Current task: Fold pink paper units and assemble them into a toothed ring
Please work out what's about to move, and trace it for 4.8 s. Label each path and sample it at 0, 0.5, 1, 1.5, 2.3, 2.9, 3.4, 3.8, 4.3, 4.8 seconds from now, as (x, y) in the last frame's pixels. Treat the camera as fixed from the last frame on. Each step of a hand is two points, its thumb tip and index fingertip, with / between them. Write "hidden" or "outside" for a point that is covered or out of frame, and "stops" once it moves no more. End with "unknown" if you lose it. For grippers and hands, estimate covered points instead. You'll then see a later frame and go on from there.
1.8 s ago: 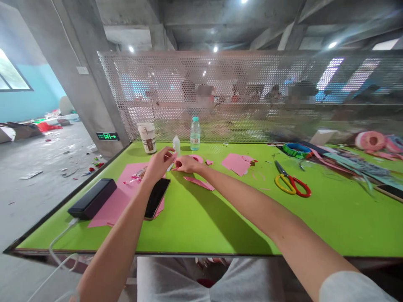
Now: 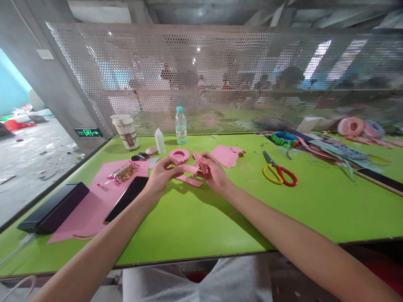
pink folded paper strip: (191, 169) (195, 173) (193, 169) (188, 176) (188, 177) (189, 177) (188, 177) (188, 178) (193, 173) (192, 175)
left hand: (186, 167)/(177, 166) (189, 180)/(193, 171) (190, 175)/(186, 177) (181, 171)/(180, 158) (186, 174)/(191, 164) (188, 175)/(194, 165) (187, 174)/(193, 165) (188, 176)/(194, 169) (189, 177)/(190, 172) (192, 178)/(190, 176)
right hand: (200, 160)/(201, 160) (197, 160)/(199, 163) (196, 164)/(191, 162) (195, 177)/(192, 180) (191, 177)/(190, 181) (192, 176)/(193, 181) (191, 177)/(192, 180) (190, 178)/(193, 182) (192, 176)/(194, 175) (192, 173)/(195, 172)

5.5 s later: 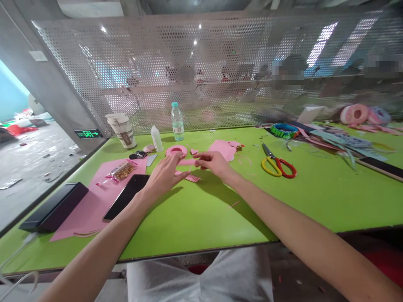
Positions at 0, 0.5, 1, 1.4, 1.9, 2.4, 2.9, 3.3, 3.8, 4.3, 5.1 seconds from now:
pink folded paper strip: (188, 162) (202, 147) (203, 159) (188, 161) (187, 164) (188, 169) (188, 169) hidden hidden hidden hidden
pink folded paper strip: (191, 178) (191, 178) (180, 170) (178, 161) (179, 163) (185, 168) stops
left hand: (189, 173)/(186, 158) (187, 179)/(190, 162) (184, 169)/(182, 171) (178, 166)/(178, 160) (179, 165)/(179, 159) (181, 169)/(181, 166) stops
right hand: (193, 164)/(194, 159) (204, 152)/(209, 150) (199, 161)/(197, 153) (190, 164)/(190, 165) (189, 167)/(187, 167) (188, 169)/(189, 174) stops

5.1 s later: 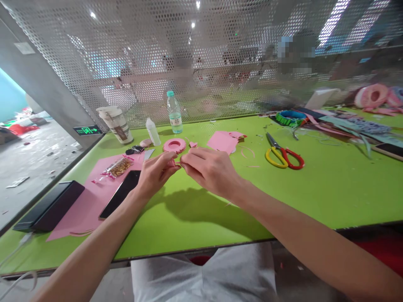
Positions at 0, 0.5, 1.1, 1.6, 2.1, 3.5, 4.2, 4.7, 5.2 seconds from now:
pink folded paper strip: (176, 164) (176, 164) (176, 164) (174, 164) (175, 163) (186, 169) (188, 173) (184, 165) (184, 165)
left hand: (179, 165)/(178, 158) (180, 165)/(177, 158) (178, 163)/(176, 160) (177, 163)/(174, 160) (176, 163)/(175, 164) (185, 171)/(181, 173) (187, 176)/(185, 177) (182, 169)/(182, 165) (180, 170)/(188, 162)
right hand: (183, 163)/(183, 166) (183, 163)/(184, 166) (184, 164)/(185, 167) (184, 164)/(185, 169) (183, 164)/(185, 169) (187, 168)/(192, 165) (184, 174)/(192, 168) (188, 164)/(194, 168) (189, 166)/(196, 172)

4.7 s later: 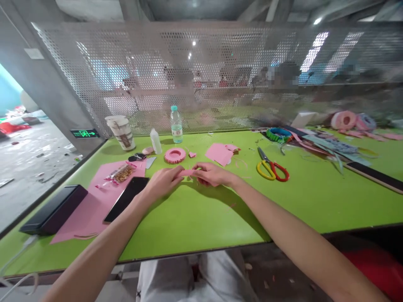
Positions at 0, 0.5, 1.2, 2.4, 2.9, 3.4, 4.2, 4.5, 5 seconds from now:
pink folded paper strip: (194, 173) (192, 173) (194, 169) hidden hidden (198, 162) (198, 165) (198, 171) (195, 178)
pink folded paper strip: (184, 173) (184, 173) (174, 167) (175, 167) (172, 165) (172, 157) (169, 169) (169, 174) (169, 182)
left hand: (182, 176)/(182, 173) (180, 178)/(188, 171) (169, 174)/(179, 159) (180, 174)/(181, 162) (171, 161)/(173, 157) (170, 158)/(167, 153) (147, 144)/(159, 154) (154, 151)/(163, 151) (152, 153)/(158, 170)

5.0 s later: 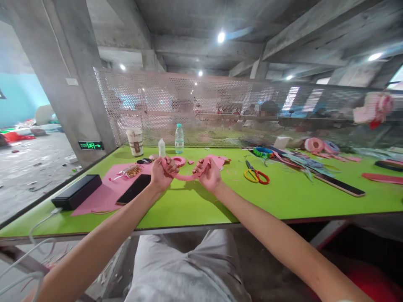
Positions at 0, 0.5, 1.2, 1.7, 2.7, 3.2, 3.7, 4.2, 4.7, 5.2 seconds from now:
pink folded paper strip: (193, 176) (192, 179) (194, 181) (195, 181) (192, 185) (190, 185) (190, 185) (196, 174) (195, 187) (205, 205)
pink folded paper strip: (174, 174) (177, 178) (176, 179) (178, 180) (181, 185) (181, 185) (182, 185) (186, 180) (186, 190) (191, 208)
left hand: (163, 152)/(167, 163) (164, 150)/(171, 167) (168, 154)/(172, 169) (172, 155)/(173, 168) (181, 163)/(184, 162) unknown
right hand: (206, 157)/(204, 162) (204, 157)/(201, 164) (203, 158)/(198, 167) (204, 157)/(201, 169) (199, 158)/(201, 175) (190, 168)/(186, 172) (188, 172)/(183, 169) (201, 155)/(194, 162) (196, 184)/(195, 185) (205, 207)/(202, 207)

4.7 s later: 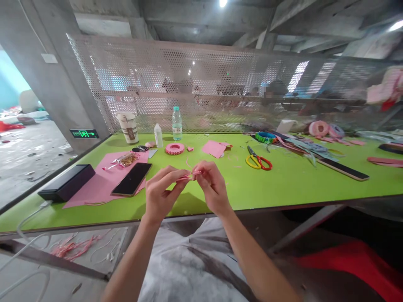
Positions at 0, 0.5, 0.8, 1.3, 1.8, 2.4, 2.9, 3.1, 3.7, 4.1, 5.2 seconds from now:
pink folded paper strip: (195, 175) (206, 195) (206, 197) (204, 201) (203, 202) (196, 200) (193, 199) (193, 199) (193, 198) (193, 199) (196, 200)
pink folded paper strip: (184, 179) (191, 199) (191, 201) (193, 201) (192, 203) (188, 201) (185, 199) (185, 199) (185, 199) (184, 199) (179, 204)
left hand: (186, 178)/(190, 176) (193, 200)/(200, 196) (193, 202)/(200, 201) (193, 204)/(200, 206) (193, 204)/(198, 206) (189, 204)/(192, 206) (188, 202)/(192, 204) (187, 202)/(192, 203) (188, 201)/(190, 202) (187, 200)/(188, 202) (183, 177)/(183, 175)
right hand: (196, 172)/(194, 173) (206, 197)/(203, 197) (205, 199)/(202, 199) (202, 203)/(199, 202) (202, 202)/(198, 204) (198, 198)/(195, 204) (195, 197)/(192, 204) (195, 197)/(192, 204) (193, 198)/(190, 201) (192, 198)/(189, 200) (187, 172)/(186, 168)

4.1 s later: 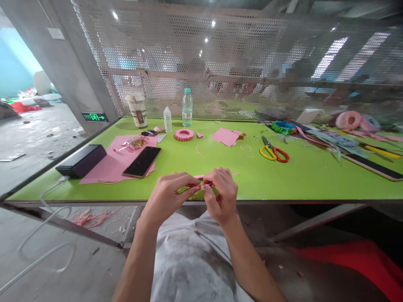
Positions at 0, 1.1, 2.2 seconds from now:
pink folded paper strip: (196, 185) (190, 190) (188, 189)
left hand: (199, 187)/(200, 188) (195, 164)/(195, 161) (192, 161)/(192, 159)
right hand: (205, 185)/(201, 187) (200, 159)/(199, 154) (202, 164)/(200, 156)

